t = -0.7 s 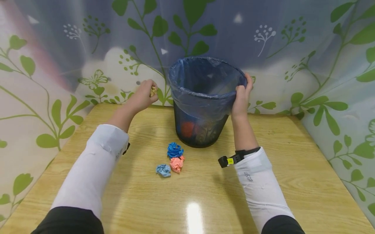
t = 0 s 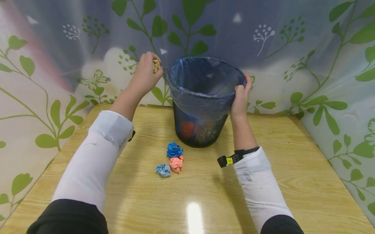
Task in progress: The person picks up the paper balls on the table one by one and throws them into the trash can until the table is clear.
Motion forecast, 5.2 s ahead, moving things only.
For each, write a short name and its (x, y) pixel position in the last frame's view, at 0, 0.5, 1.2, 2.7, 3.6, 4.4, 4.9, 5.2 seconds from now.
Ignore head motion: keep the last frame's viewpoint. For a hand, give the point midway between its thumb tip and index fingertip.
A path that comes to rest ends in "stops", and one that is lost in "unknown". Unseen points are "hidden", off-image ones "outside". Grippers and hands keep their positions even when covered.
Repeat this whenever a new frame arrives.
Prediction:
yellow crumpled paper ball: (156, 66) (178, 61) (199, 72) hidden hidden hidden hidden hidden
left hand: (161, 68) (184, 64) (205, 76) (192, 69) (174, 91) (171, 121) (181, 138) (184, 145)

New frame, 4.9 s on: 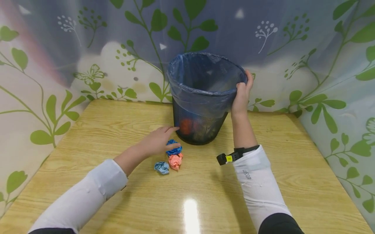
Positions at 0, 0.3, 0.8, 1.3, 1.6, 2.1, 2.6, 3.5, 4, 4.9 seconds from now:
dark blue crumpled paper ball: (174, 148) (174, 148) (174, 148) (178, 150) (179, 151) (179, 150) (178, 144) (168, 129) (160, 112) (156, 71)
left hand: (180, 136) (183, 143) (184, 148) (183, 151) (180, 154) (181, 153) (180, 144) (171, 130) (164, 114) (162, 74)

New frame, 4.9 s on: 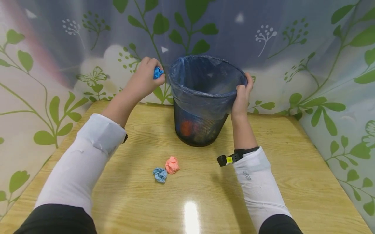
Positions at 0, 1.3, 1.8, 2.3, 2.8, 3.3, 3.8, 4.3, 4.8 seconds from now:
dark blue crumpled paper ball: (158, 73) (200, 63) (202, 74) (203, 76) (202, 100) (201, 124) stops
left hand: (163, 76) (204, 68) (207, 79) (212, 72) (210, 60) (202, 65) (192, 74) (180, 93) (174, 122)

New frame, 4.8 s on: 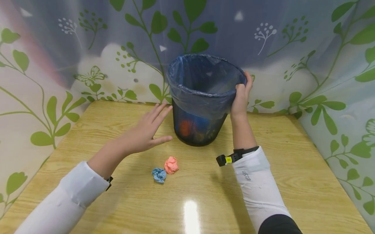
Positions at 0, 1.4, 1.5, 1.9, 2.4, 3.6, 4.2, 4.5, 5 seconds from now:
light blue crumpled paper ball: (159, 175) (161, 175) (161, 176) (161, 175) (160, 172) (162, 149) (162, 130) (161, 120) (160, 101)
left hand: (173, 122) (165, 176) (165, 177) (165, 174) (162, 171) (165, 148) (166, 130) (166, 120) (165, 103)

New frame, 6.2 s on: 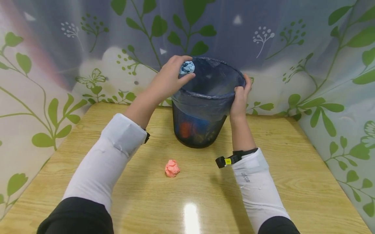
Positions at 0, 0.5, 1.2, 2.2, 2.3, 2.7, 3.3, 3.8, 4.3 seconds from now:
light blue crumpled paper ball: (187, 68) (196, 71) hidden hidden hidden hidden hidden hidden hidden
left hand: (193, 69) (200, 71) (201, 63) (179, 62) (177, 65) (169, 79) (168, 115) (175, 141) (182, 154)

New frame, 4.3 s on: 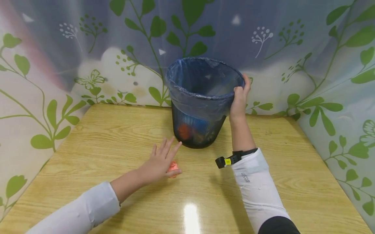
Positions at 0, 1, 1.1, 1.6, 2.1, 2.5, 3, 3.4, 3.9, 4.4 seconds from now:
pink crumpled paper ball: (173, 169) (176, 173) (176, 174) (175, 174) (175, 176) (176, 175) (177, 171) (175, 159) (171, 141) (167, 118)
left hand: (182, 154) (181, 168) (180, 169) (177, 173) (175, 174) (175, 174) (177, 170) (175, 158) (173, 142) (170, 119)

